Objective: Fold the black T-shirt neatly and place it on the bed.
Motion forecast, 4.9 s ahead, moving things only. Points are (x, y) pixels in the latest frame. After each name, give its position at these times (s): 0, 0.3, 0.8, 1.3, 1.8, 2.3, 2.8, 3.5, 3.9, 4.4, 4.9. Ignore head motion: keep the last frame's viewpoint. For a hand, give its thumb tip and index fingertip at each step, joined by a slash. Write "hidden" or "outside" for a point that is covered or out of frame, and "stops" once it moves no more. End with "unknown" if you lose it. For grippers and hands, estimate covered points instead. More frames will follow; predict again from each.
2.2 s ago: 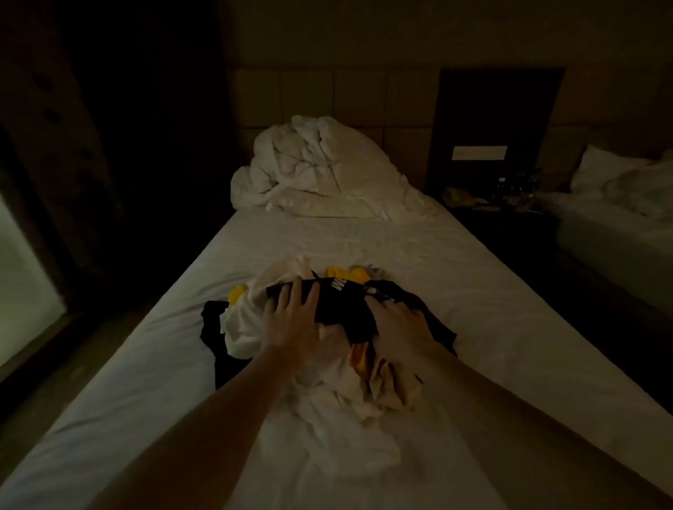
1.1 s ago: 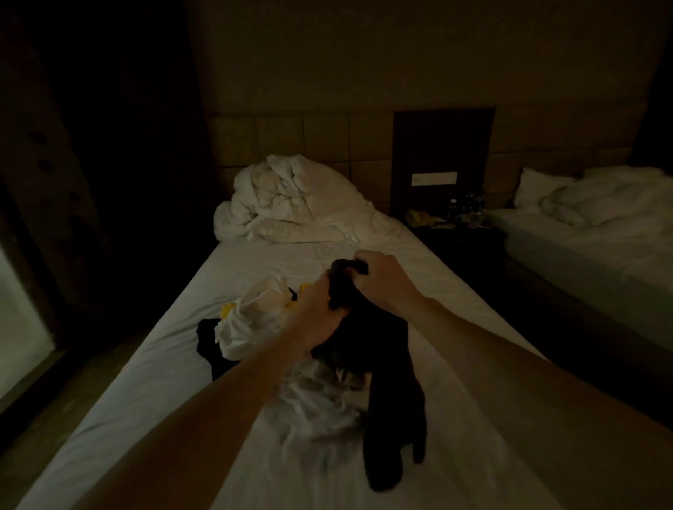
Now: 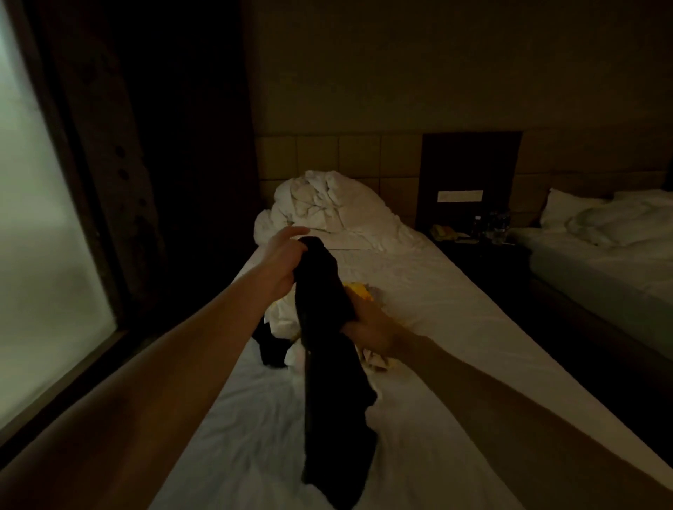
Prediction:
black printed T-shirt: (332, 368) (324, 332) (354, 336) (318, 342) (321, 371) (328, 365) (360, 340) (347, 449) (372, 496) (366, 446) (366, 476)
left hand: (303, 255)/(313, 234) (300, 269)/(313, 250) (343, 273)/(339, 261) (321, 256)/(305, 241) (333, 303)/(339, 241) (328, 264)/(322, 274) (301, 243)/(296, 247) (166, 217)/(155, 194) (249, 254)/(225, 239) (318, 327)/(308, 327) (320, 374)/(309, 354)
right hand: (325, 322)/(328, 298) (352, 277)/(333, 294) (396, 232)/(368, 240) (353, 327)/(343, 316) (349, 280)/(333, 287) (343, 338)/(336, 324) (400, 280)/(415, 285) (487, 191)/(492, 191) (505, 218)/(491, 214) (406, 316)/(404, 316) (394, 369)/(401, 359)

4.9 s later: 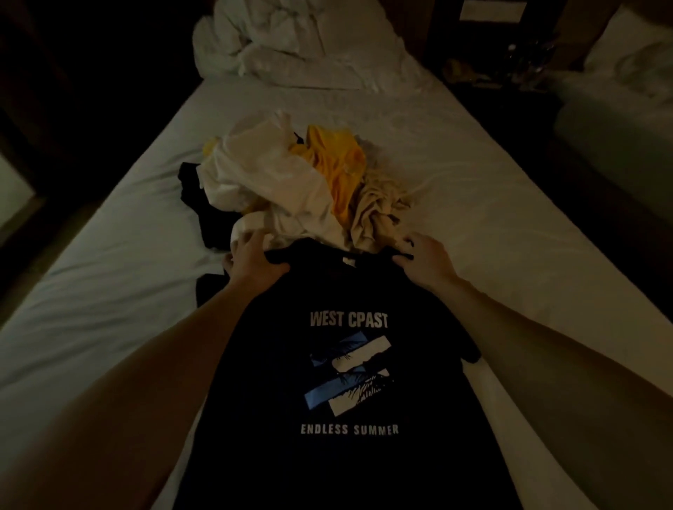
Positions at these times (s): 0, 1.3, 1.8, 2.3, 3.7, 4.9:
black printed T-shirt: (347, 384) (362, 400) (352, 425) (351, 480) outside (364, 506)
left hand: (286, 262)/(269, 233) (333, 263)/(325, 232) (272, 343)/(268, 333) outside/(237, 479) outside outside
right hand: (393, 256)/(403, 242) (460, 249)/(469, 249) (362, 280)/(364, 266) (460, 488)/(474, 452) outside outside/(482, 496)

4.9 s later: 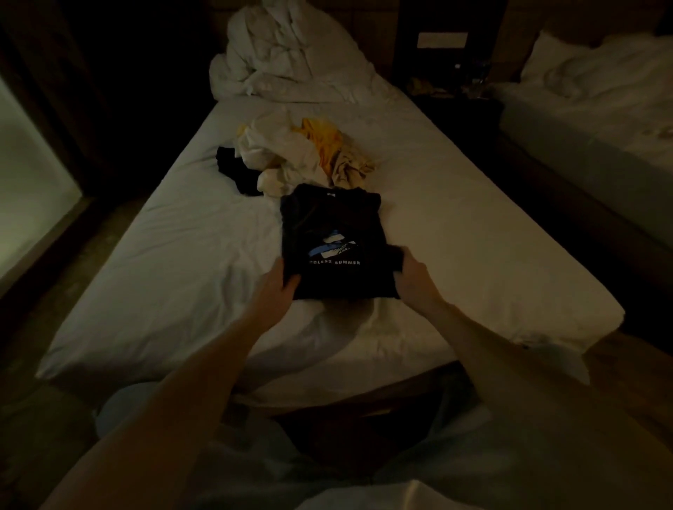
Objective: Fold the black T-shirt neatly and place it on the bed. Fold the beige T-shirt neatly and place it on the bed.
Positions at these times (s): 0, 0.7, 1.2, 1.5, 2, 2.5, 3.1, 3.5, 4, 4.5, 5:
black printed T-shirt: (334, 247) (335, 241) (336, 256) (335, 244) (304, 217) (216, 283) (248, 315) (245, 318) (205, 289) stops
beige printed T-shirt: (351, 166) (351, 166) (351, 166) (351, 166) (351, 166) (351, 166) (351, 166) (351, 166) (351, 166) (353, 159) (358, 179)
left hand: (295, 272)/(293, 263) (295, 183)/(294, 196) (305, 199)/(286, 198) (291, 190)/(283, 191) (237, 186)/(236, 186) (137, 207)/(133, 213) (235, 250)/(234, 234) (236, 237)/(229, 222) (278, 194)/(271, 180) (326, 195)/(322, 173) (348, 212)/(359, 203)
right hand: (396, 269)/(390, 253) (369, 192)/(369, 193) (356, 195)/(373, 195) (355, 182)/(361, 182) (330, 149)/(325, 147) (259, 198)/(258, 200) (251, 244)/(249, 223) (257, 241)/(258, 225) (317, 184)/(321, 167) (349, 177)/(351, 166) (355, 205)/(363, 210)

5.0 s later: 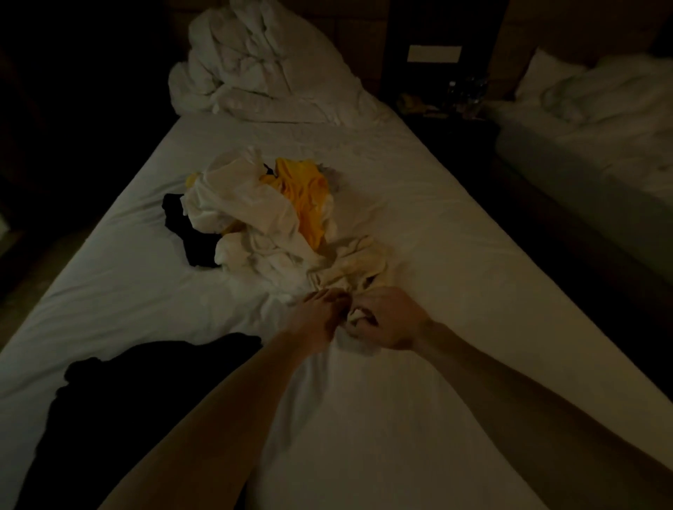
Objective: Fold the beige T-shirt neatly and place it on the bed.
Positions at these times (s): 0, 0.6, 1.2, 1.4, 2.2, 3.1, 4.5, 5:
beige printed T-shirt: (352, 270) (327, 351) (320, 350) (325, 345) (332, 331) (322, 358) (309, 349) (286, 337)
left hand: (339, 313)/(353, 295) (258, 377)/(295, 347) (282, 325)/(270, 330) (304, 305)/(299, 302) (262, 298)/(263, 302) (280, 345)/(274, 345) (180, 295)/(196, 290) (180, 320)/(146, 311)
right hand: (350, 320)/(360, 320) (316, 386)/(301, 336) (374, 317)/(348, 299) (358, 324)/(352, 289) (376, 279)/(385, 277) (342, 361)/(321, 322) (329, 358)/(348, 325) (364, 292)/(372, 295)

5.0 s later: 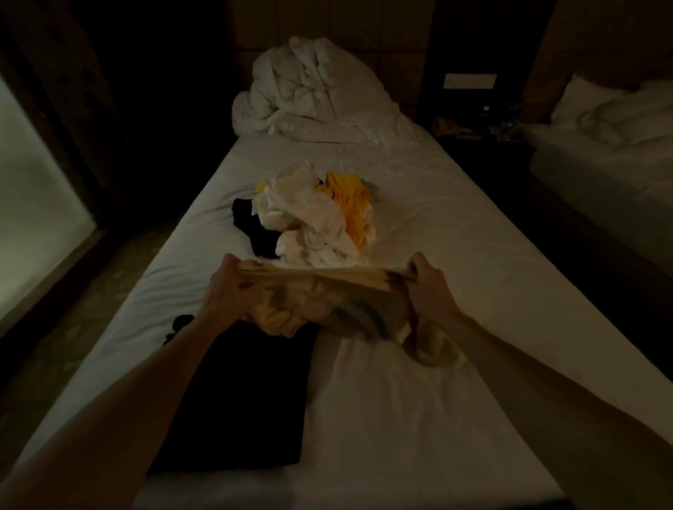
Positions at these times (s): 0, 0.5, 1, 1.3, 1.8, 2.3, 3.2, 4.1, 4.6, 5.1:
beige printed T-shirt: (342, 303) (350, 292) (359, 292) (355, 314) (363, 309) (416, 302) (404, 319) (379, 290) (394, 264) (485, 295)
left hand: (269, 281)/(245, 274) (254, 247)/(262, 249) (263, 268)/(254, 279) (311, 276)/(310, 278) (314, 331)/(299, 327) (303, 272)/(300, 289) (354, 291)/(356, 292) (297, 251)/(304, 248) (274, 187)/(286, 189) outside
right hand: (403, 274)/(410, 276) (417, 245)/(416, 261) (434, 242)/(441, 255) (332, 296)/(338, 243) (357, 266)/(351, 265) (464, 243)/(464, 240) (433, 311)/(433, 272) (418, 258)/(433, 249) (509, 163)/(509, 166) outside

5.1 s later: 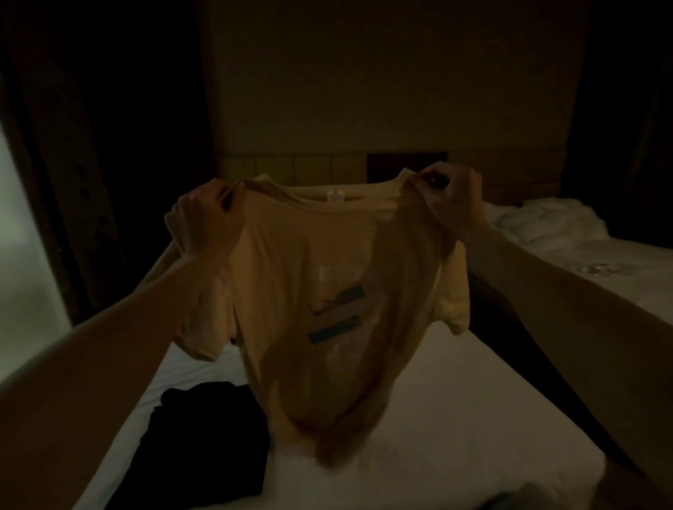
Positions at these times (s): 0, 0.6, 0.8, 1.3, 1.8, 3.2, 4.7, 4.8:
beige printed T-shirt: (331, 305) (336, 354) (335, 373) (339, 408) (338, 411) (353, 421) (347, 440) (346, 442)
left hand: (236, 182)/(227, 190) (277, 260)/(271, 266) (277, 302)/(278, 303) (289, 338)/(283, 338) (264, 363)/(257, 366) (333, 337)/(325, 328) outside (296, 503)/(309, 498)
right hand: (413, 176)/(416, 179) (374, 244)/(377, 247) (366, 283)/(365, 286) (358, 337)/(364, 336) (401, 357)/(407, 352) (374, 363)/(374, 361) outside/(371, 491) (413, 504)/(389, 476)

